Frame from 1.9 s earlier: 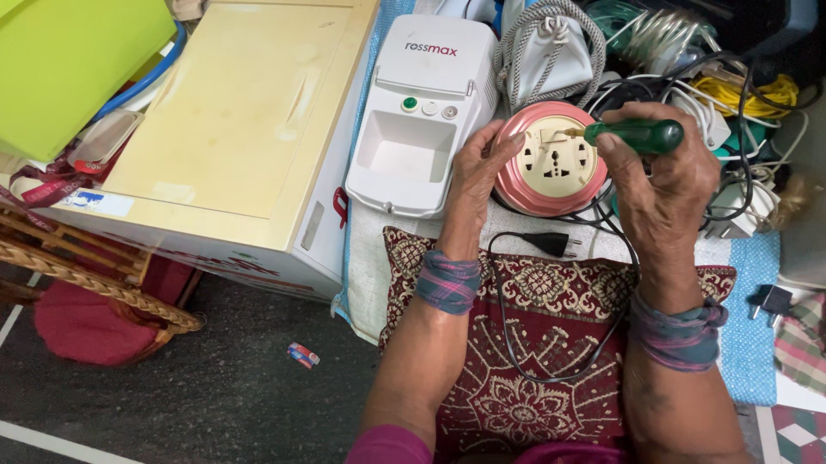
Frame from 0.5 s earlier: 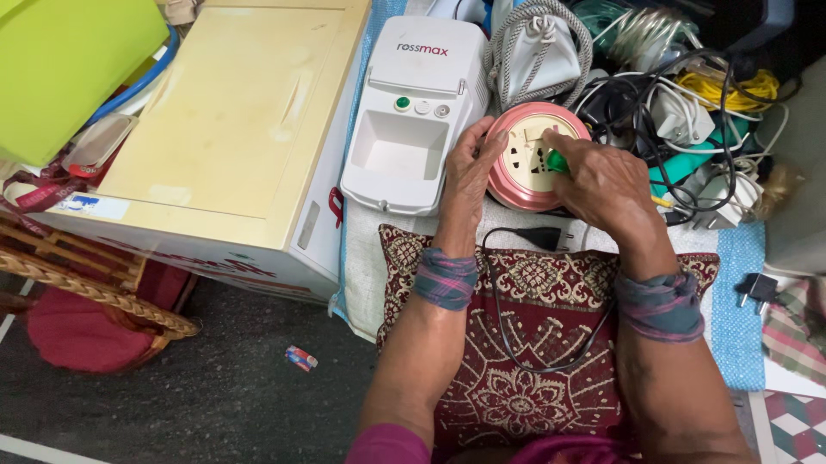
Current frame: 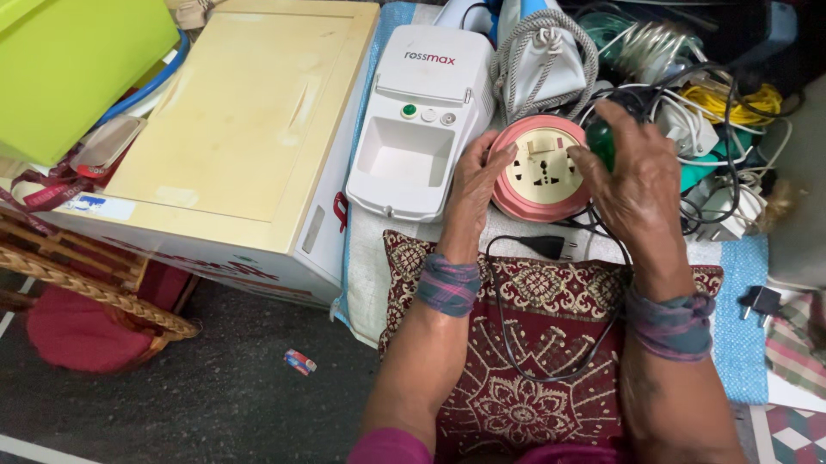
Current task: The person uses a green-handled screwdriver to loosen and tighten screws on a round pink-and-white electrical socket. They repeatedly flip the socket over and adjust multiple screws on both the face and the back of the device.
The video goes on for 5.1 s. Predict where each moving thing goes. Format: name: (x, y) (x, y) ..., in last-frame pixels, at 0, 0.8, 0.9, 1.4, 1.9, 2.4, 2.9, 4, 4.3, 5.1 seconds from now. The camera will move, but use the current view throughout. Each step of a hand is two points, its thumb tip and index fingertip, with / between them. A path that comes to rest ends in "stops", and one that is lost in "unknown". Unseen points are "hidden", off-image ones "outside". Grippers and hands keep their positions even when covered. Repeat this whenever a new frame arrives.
round pink-and-white extension socket: (543, 168) (545, 165) (545, 165) (545, 165) (545, 166) (543, 166) (542, 166) (541, 176) (541, 161) (553, 186)
green-handled screwdriver: (601, 139) (634, 128) (634, 127) (629, 129) (615, 140) (643, 131) (632, 135) stops
left hand: (518, 143)/(499, 127) (520, 143)/(498, 126) (522, 144)/(496, 126) (524, 146)/(499, 125) (524, 147)/(498, 125) (519, 146)/(497, 126) (517, 148)/(497, 128) (517, 143)/(505, 127) (507, 137)/(485, 118) (540, 156)/(490, 127)
right hand: (577, 155)/(604, 111) (618, 122)/(655, 100) (615, 124)/(645, 113) (607, 129)/(641, 104) (602, 139)/(624, 120) (628, 132)/(658, 109) (606, 133)/(640, 122) (620, 135)/(654, 118) (629, 135)/(675, 123) (619, 132)/(644, 106)

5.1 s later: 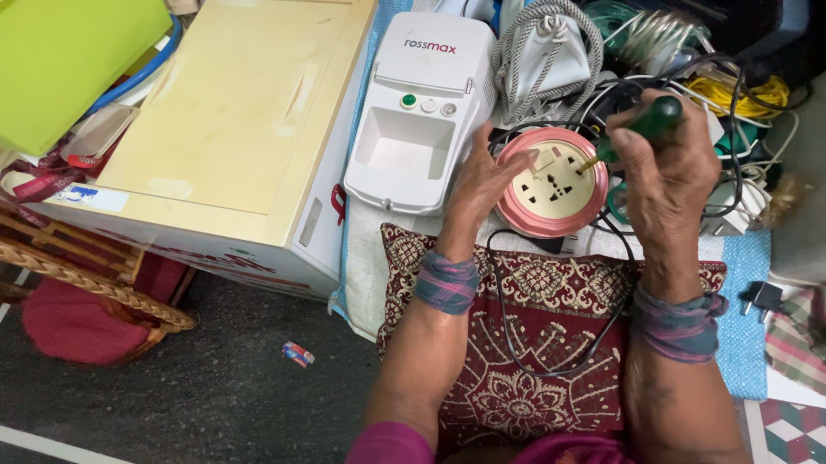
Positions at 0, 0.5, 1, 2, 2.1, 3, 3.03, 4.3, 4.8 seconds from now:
round pink-and-white extension socket: (551, 182) (542, 161) stops
green-handled screwdriver: (631, 134) (617, 138) (635, 144) (632, 154) (625, 152) (634, 148) (636, 148) (619, 141) (600, 148)
left hand: (538, 152)/(487, 121) (523, 132)/(496, 107) (507, 128)/(486, 110) (507, 133)/(487, 114) (507, 133)/(487, 113) (512, 136)/(490, 111) stops
right hand: (621, 127)/(646, 100) (588, 135)/(625, 124) (626, 132)/(660, 128) (607, 152)/(656, 135) (606, 151)/(650, 137) (622, 139)/(651, 127) (622, 139)/(653, 126) (599, 146)/(632, 126) (570, 148)/(592, 136)

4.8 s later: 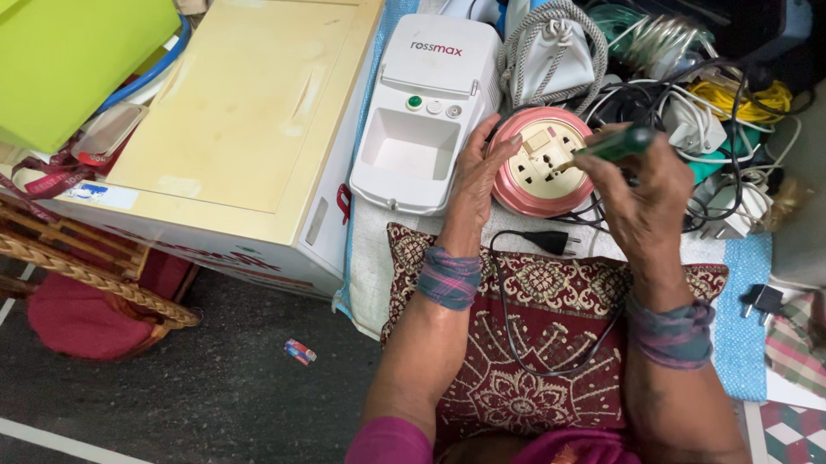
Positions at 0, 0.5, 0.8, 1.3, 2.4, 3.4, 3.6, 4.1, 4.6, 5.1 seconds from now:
green-handled screwdriver: (607, 150) (598, 152) (612, 163) (595, 164) (615, 135) (623, 138) (622, 138) (601, 149) (595, 151) (619, 146)
left hand: (520, 139)/(502, 112) (521, 139)/(503, 112) (516, 135)/(500, 113) (505, 128)/(502, 114) (526, 141)/(503, 109) stops
right hand: (577, 149)/(599, 138) (571, 156)/(593, 145) (593, 168)/(616, 145) (574, 171)/(600, 139) (597, 140)/(617, 127) (601, 140)/(624, 131) (595, 138)/(614, 129) (577, 159)/(592, 143) (569, 166)/(587, 145) (595, 149)/(619, 133)

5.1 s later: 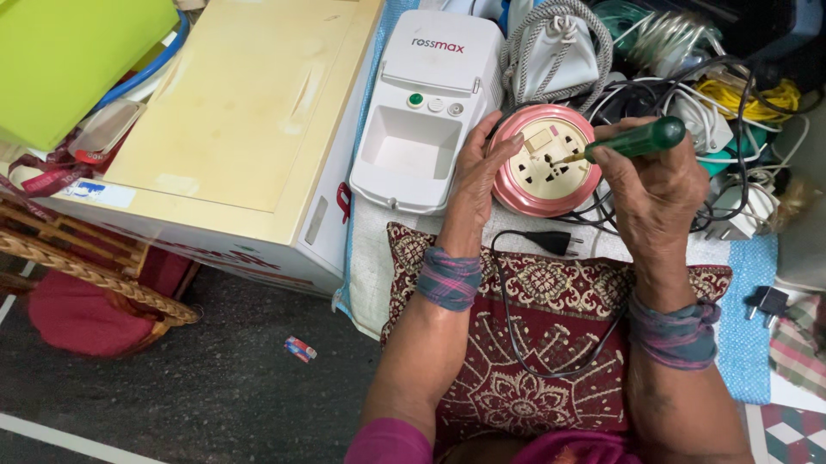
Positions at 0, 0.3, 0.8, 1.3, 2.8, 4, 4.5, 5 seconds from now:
green-handled screwdriver: (622, 146) (627, 147) (610, 148) (594, 149) (633, 150) (620, 148) (612, 150) (619, 149)
right hand: (598, 148)/(622, 132) (601, 146)/(626, 133) (583, 148)/(599, 132) (572, 159)/(587, 137) (615, 150)/(635, 131) (593, 152)/(620, 138) (579, 153)/(605, 144) (590, 152)/(617, 140)

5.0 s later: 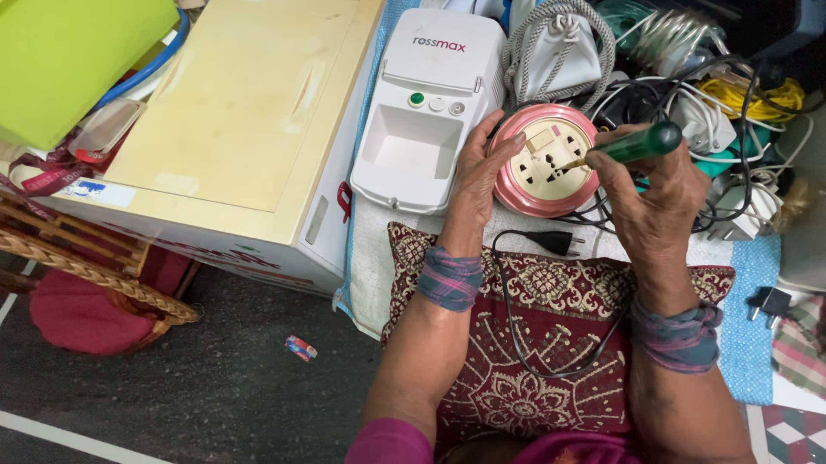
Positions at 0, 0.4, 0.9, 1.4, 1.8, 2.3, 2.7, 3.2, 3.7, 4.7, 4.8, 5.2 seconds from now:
green-handled screwdriver: (622, 150) (635, 151) (599, 153) (608, 149) (635, 153) (627, 162) (585, 168) (582, 164) (604, 151) (650, 138) (644, 143) (647, 149)
left hand: (524, 138)/(504, 110) (525, 138)/(504, 109) (526, 138)/(504, 107) (527, 139)/(506, 110) (528, 138)/(506, 108) (514, 129)/(505, 110) (508, 129)/(505, 111) (500, 123)/(503, 108) (534, 147)/(504, 113) (525, 147)/(506, 111) stops
right hand: (592, 152)/(620, 140) (598, 151)/(625, 138) (570, 164)/(591, 145) (581, 158)/(601, 145) (602, 153)/(625, 141) (597, 167)/(623, 143) (554, 182)/(565, 161) (554, 177)/(570, 154) (579, 156)/(599, 133) (642, 139)/(675, 120) (634, 133)/(664, 111) (645, 130)/(677, 123)

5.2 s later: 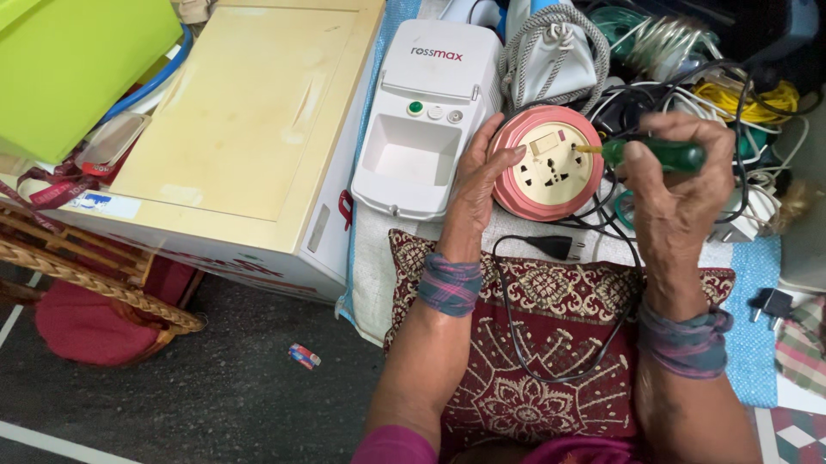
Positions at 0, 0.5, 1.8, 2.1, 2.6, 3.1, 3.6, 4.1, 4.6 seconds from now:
green-handled screwdriver: (640, 153) (635, 153) (630, 152) (635, 155) (626, 160) (641, 169) (640, 168) (637, 170) (611, 174)
left hand: (521, 152)/(502, 116) (523, 154)/(502, 118) (520, 152)/(500, 118) (520, 151)/(502, 118) (521, 153)/(501, 119) (518, 152)/(500, 118) (520, 152)/(500, 121) (519, 152)/(501, 119) (536, 148)/(482, 119)
right hand: (638, 135)/(669, 128) (618, 144)/(664, 133) (607, 146)/(637, 140) (610, 154)/(639, 145) (608, 162)/(629, 144) (629, 156)/(651, 152) (624, 158)/(653, 151) (634, 167)/(657, 144) (583, 177)/(609, 161)

